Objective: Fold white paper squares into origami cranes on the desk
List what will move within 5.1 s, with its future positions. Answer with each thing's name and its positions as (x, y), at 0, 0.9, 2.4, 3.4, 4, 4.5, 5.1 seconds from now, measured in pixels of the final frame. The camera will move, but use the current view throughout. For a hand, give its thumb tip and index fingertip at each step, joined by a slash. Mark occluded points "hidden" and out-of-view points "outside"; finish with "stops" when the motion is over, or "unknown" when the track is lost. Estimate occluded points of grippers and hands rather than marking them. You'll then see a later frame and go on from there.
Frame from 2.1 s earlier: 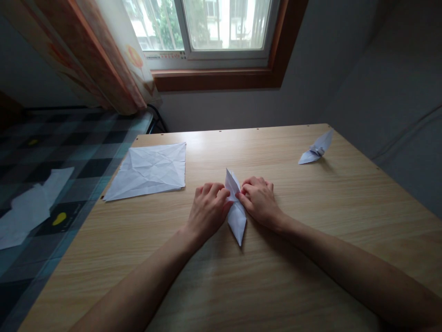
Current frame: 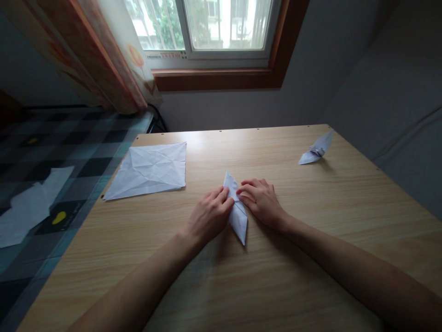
left hand: (229, 206)/(232, 206) (230, 201)/(233, 202) (229, 194)/(222, 193) (236, 201)/(229, 190) (230, 198)/(230, 192) (237, 205)/(231, 201) (235, 203)/(236, 204)
right hand: (241, 195)/(237, 194) (241, 199)/(233, 190) (236, 203)/(233, 202) (237, 198)/(242, 190) (239, 205)/(234, 205) (238, 201)/(237, 198) (240, 203)/(239, 201)

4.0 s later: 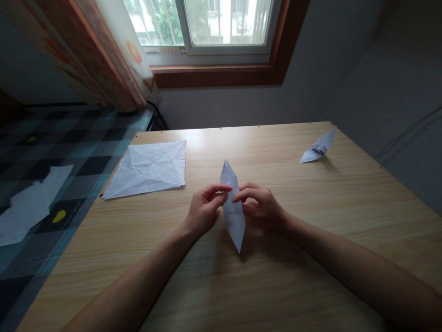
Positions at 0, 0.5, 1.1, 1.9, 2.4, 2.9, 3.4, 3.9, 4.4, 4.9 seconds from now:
white origami crane: (232, 203) (237, 201) (236, 199) (234, 182) (231, 185) (231, 195) (233, 189) (228, 184) (227, 182) (231, 183)
left hand: (230, 197)/(230, 191) (237, 205)/(231, 200) (235, 202)/(236, 203) (234, 198)/(223, 197) (232, 196)/(226, 180) (228, 193)/(222, 199) (231, 194)/(219, 184) (239, 202)/(233, 196) (237, 201)/(235, 190) (232, 196)/(221, 186)
right hand: (239, 205)/(234, 205) (238, 200)/(238, 197) (240, 202)/(239, 201) (237, 196)/(244, 189) (236, 197)/(235, 182) (233, 201)/(235, 207) (234, 198)/(233, 196) (232, 208)/(235, 196) (236, 208)/(238, 197) (237, 198)/(244, 191)

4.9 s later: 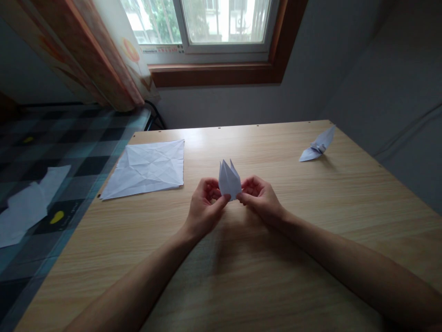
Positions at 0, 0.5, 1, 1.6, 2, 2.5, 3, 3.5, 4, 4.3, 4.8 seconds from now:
white origami crane: (230, 183) (229, 188) (228, 188) (229, 192) (225, 196) (230, 202) (229, 201) (224, 204) (223, 203) (225, 205) (234, 196)
left hand: (231, 195)/(220, 185) (235, 202)/(230, 197) (237, 205)/(230, 201) (229, 201)/(228, 198) (233, 199)/(228, 199) (237, 205)/(228, 206) (238, 202)/(229, 202) (236, 200)/(232, 202) (230, 193)/(229, 197) (234, 196)/(228, 186) (227, 196)/(221, 198)
right hand: (235, 197)/(243, 190) (237, 195)/(244, 193) (234, 202)/(237, 200) (234, 204)/(239, 192) (231, 212)/(237, 202) (242, 195)/(239, 195) (242, 195)/(239, 200) (235, 200)/(233, 202) (232, 205)/(237, 200) (233, 199)/(235, 199) (244, 186)/(247, 192)

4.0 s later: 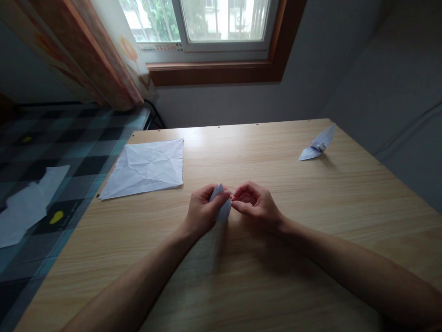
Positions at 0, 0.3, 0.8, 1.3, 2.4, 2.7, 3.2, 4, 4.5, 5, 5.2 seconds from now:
white origami crane: (222, 203) (225, 205) (234, 195) (232, 188) (234, 205) (232, 202) (233, 191) (232, 177) (236, 182) stops
left hand: (230, 192)/(228, 196) (233, 195)/(228, 186) (227, 196)/(221, 197) (232, 197)/(226, 202) (235, 209)/(230, 217) (225, 194)/(225, 209) (217, 186)/(208, 183) (209, 179)/(198, 180) (214, 184)/(210, 182) (209, 186)/(211, 187) (210, 188)/(212, 187)
right hand: (232, 204)/(237, 200) (233, 198)/(235, 198) (244, 186)/(246, 191) (239, 195)/(241, 197) (232, 203)/(238, 202) (237, 195)/(239, 196) (250, 180)/(255, 179) (258, 169)/(265, 165) (259, 170)/(263, 166) (261, 174)/(258, 173) (262, 175)/(258, 174)

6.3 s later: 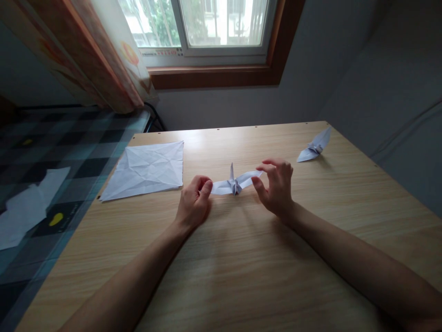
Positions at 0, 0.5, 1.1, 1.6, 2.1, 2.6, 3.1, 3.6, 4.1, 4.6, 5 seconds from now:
white origami crane: (234, 184) (235, 180) (297, 144) (295, 143) (301, 142) stops
creased white paper square: (148, 169) (148, 169) (148, 169) (148, 169) (149, 169) (153, 167) (212, 171) (248, 195) (246, 198) (238, 187) (232, 185)
left hand: (210, 181)/(211, 187) (208, 179)/(209, 184) (208, 180)/(209, 185) (210, 185)/(206, 180) (188, 182)/(175, 173) (170, 175)/(169, 178) (230, 204)/(232, 202) (238, 215)/(234, 190) (238, 230)/(228, 190) (237, 225)/(220, 186) (230, 213)/(213, 195)
right hand: (255, 178)/(255, 172) (230, 208)/(232, 186) (284, 156)/(297, 143) (287, 153)/(296, 138) (269, 170)/(268, 159) (264, 176)/(260, 167) (252, 197)/(252, 175) (241, 201)/(241, 175) (250, 199)/(248, 173) (258, 184)/(255, 167) (256, 222)/(242, 187)

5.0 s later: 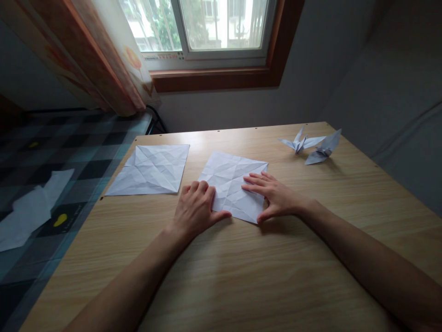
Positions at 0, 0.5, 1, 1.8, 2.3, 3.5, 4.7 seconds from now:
creased white paper square: (231, 185) (238, 188) (237, 189) (241, 189) (250, 154) (240, 183) (237, 193)
left hand: (230, 214)/(213, 196) (226, 207)/(217, 189) (221, 198)/(213, 181) (221, 198)/(215, 184) (216, 190)/(195, 162) (214, 198)/(217, 194) (230, 205)/(236, 197)
right hand: (256, 223)/(242, 188) (254, 188)/(257, 166) (257, 183)/(253, 168) (266, 169)/(273, 159) (268, 165)/(271, 159) (265, 185)/(261, 191) (237, 206)/(232, 184)

